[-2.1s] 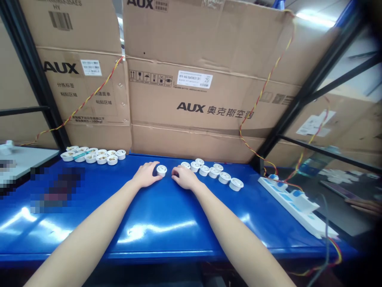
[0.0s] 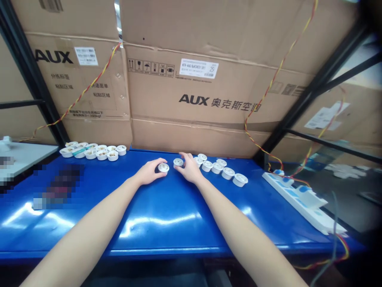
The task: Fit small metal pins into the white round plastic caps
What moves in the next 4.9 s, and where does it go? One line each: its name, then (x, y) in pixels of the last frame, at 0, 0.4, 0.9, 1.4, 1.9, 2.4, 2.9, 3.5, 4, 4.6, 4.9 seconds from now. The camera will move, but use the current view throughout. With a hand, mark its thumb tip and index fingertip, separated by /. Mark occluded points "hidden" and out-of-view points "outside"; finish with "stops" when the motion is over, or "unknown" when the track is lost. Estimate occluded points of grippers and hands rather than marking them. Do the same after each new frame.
white round plastic cap: (163, 167) (164, 167) (166, 167) (164, 165) (159, 164) (163, 168) (155, 158) (160, 150) stops
white round plastic cap: (178, 163) (177, 160) (178, 157) (173, 155) (172, 163) (173, 167) (176, 159) (169, 151) stops
white round plastic cap: (198, 162) (198, 162) (198, 162) (198, 162) (198, 162) (198, 162) (198, 162) (197, 162) (181, 166) stops
white round plastic cap: (202, 157) (202, 157) (202, 157) (202, 157) (202, 157) (202, 157) (202, 157) (189, 158) (176, 160) (164, 163) (157, 161)
left hand: (167, 174)/(169, 164) (167, 174)/(168, 165) (168, 174)/(169, 165) (166, 173)/(168, 164) (157, 165)/(165, 160) (161, 167)/(167, 167) (158, 163)/(153, 163) (175, 178)/(179, 167) (173, 184)/(179, 176) (162, 168)/(167, 161) (161, 165)/(160, 157)
right hand: (177, 166)/(179, 153) (175, 168)/(176, 160) (172, 169)/(173, 161) (170, 169)/(171, 162) (178, 167)/(170, 162) (175, 167)/(168, 165) (176, 165)/(178, 164) (188, 162)/(195, 154) (177, 169)/(173, 157) (176, 170)/(177, 158) (177, 171)/(179, 160)

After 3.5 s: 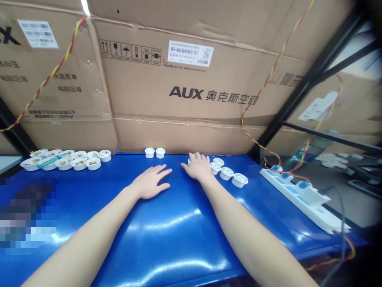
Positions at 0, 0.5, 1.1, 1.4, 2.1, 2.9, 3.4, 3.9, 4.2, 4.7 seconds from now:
white round plastic cap: (192, 162) (174, 169) (174, 168) (175, 167) (168, 164) (174, 161) (170, 152) stops
white round plastic cap: (184, 159) (169, 163) (154, 168) (146, 167) (144, 164) (140, 160) (138, 153) stops
white round plastic cap: (204, 166) (204, 166) (204, 166) (204, 166) (204, 166) (204, 166) (204, 166) (188, 166) (177, 166) (164, 164)
white round plastic cap: (215, 168) (215, 168) (215, 168) (215, 168) (215, 168) (215, 168) (215, 168) (200, 167) (191, 167) (174, 166)
left hand: (168, 185)/(172, 170) (166, 192)/(173, 182) (153, 174)/(159, 165) (151, 170)/(150, 160) (153, 169)/(160, 167) (144, 166)/(140, 171) (140, 164)/(134, 156) (143, 166)/(138, 152) (141, 164)/(139, 151) (153, 175)/(161, 173)
right hand: (182, 163)/(189, 153) (170, 173)/(165, 159) (169, 173)/(170, 160) (170, 174)/(172, 161) (171, 164)/(163, 159) (170, 166)/(174, 171) (179, 162)/(182, 154) (184, 163)/(192, 153) (170, 171)/(175, 154) (168, 170)/(167, 156)

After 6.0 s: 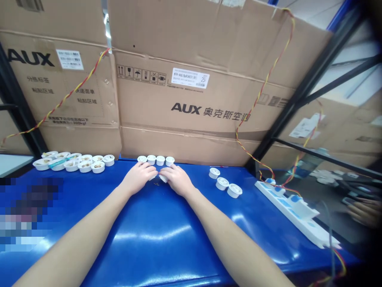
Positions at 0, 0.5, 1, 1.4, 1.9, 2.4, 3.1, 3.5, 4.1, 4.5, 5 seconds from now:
white round plastic cap: (164, 177) (175, 170) (173, 167) stops
white round plastic cap: (214, 172) (214, 172) (214, 172) (202, 172) (187, 171) (180, 175) (152, 173) (151, 171) (152, 173) (148, 171) (153, 165)
white round plastic cap: (222, 183) (222, 183) (222, 183) (222, 183) hidden hidden (169, 176) (167, 176) (166, 174) (161, 173) (163, 168)
left hand: (153, 175)/(157, 175) (142, 173)/(138, 166) (144, 173)/(143, 171) (142, 174)/(143, 175) (148, 179)/(154, 177) (148, 179)/(155, 177) (155, 176)/(155, 171) (148, 173)/(157, 166) (149, 175)/(157, 172) (149, 175)/(146, 171) (152, 176)/(155, 172)
right hand: (166, 176)/(159, 174) (174, 174)/(179, 172) (169, 178)/(170, 173) (197, 167)/(204, 161) (184, 175)/(187, 163) (182, 179)/(178, 172) (167, 184)/(167, 170) (171, 179)/(163, 172) (167, 179)/(166, 169) (166, 179)/(165, 181) (173, 173)/(173, 173)

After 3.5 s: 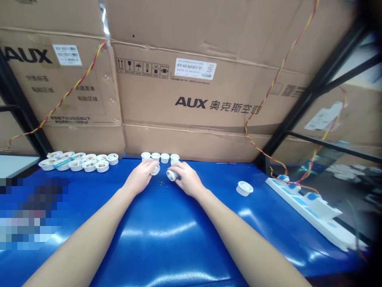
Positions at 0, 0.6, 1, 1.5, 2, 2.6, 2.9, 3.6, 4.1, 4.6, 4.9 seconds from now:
white round plastic cap: (172, 175) (170, 172) (166, 170) (167, 165) stops
white round plastic cap: (244, 188) (244, 188) (244, 188) (244, 188) (216, 184) (181, 178) (179, 177) (171, 177) (187, 168) stops
left hand: (152, 171)/(161, 164) (153, 173)/(161, 170) (153, 173)/(149, 169) (156, 174)/(159, 170) (155, 175)/(163, 174) (158, 178)/(164, 179) (158, 179)/(164, 179) (157, 180)/(164, 179) (162, 189)/(173, 185) (161, 190)/(175, 190) (159, 186)/(172, 187)
right hand: (176, 177)/(167, 170) (171, 177)/(170, 166) (170, 177)/(170, 179) (178, 171)/(178, 171) (219, 189)/(219, 178) (176, 187)/(174, 172) (177, 183)/(175, 172) (176, 176)/(167, 172) (186, 173)/(191, 164) (169, 181)/(173, 187) (170, 180)/(172, 187)

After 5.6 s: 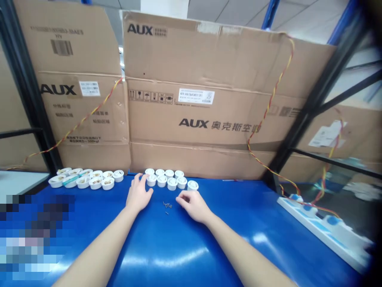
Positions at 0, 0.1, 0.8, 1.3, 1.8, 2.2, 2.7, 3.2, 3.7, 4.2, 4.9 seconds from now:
white round plastic cap: (151, 180) (151, 180) (149, 182) (149, 182) (149, 184) (165, 190) (172, 195) (174, 197) (199, 204) (227, 201) (227, 201)
white round plastic cap: (192, 186) (192, 186) (192, 186) (192, 186) (192, 186) (192, 186) (192, 186) (192, 186) (192, 186) (191, 187) (182, 183)
left hand: (149, 188)/(149, 176) (150, 188)/(150, 175) (150, 186)/(147, 180) (151, 187)/(148, 179) (152, 187)/(150, 183) (166, 194)/(168, 182) (171, 199)/(176, 189) (173, 201)/(177, 190) (169, 197)/(171, 186) (166, 195)/(168, 186) (160, 184)/(157, 180)
right hand: (177, 197)/(179, 204) (178, 197)/(179, 203) (172, 206)/(173, 204) (169, 214)/(162, 212) (170, 214)/(167, 214) (174, 197)/(175, 197) (174, 197)/(175, 198) (171, 202)/(176, 195) (195, 208)/(196, 196) (190, 192)/(191, 184) (170, 201)/(169, 202)

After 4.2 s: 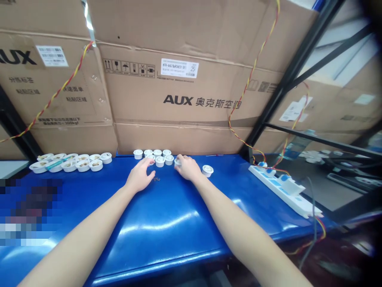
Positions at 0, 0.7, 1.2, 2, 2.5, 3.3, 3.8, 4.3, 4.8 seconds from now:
white round plastic cap: (150, 159) (143, 159) (143, 160) (145, 162) (145, 162) (152, 167) (154, 168) (155, 170) (184, 166)
white round plastic cap: (178, 163) (169, 159) stops
left hand: (154, 171)/(156, 163) (148, 162)/(145, 159) (149, 163)/(146, 159) (150, 165)/(148, 160) (150, 166)/(149, 161) (157, 172)/(157, 163) (157, 172)/(158, 163) (159, 176)/(160, 165) (147, 162)/(147, 162)
right hand: (176, 167)/(178, 160) (158, 175)/(157, 176) (159, 181)/(159, 181) (162, 180)/(163, 180) (161, 177)/(162, 178) (157, 168)/(159, 169) (155, 171)/(159, 171) (149, 181)/(154, 165) (183, 169)/(186, 162)

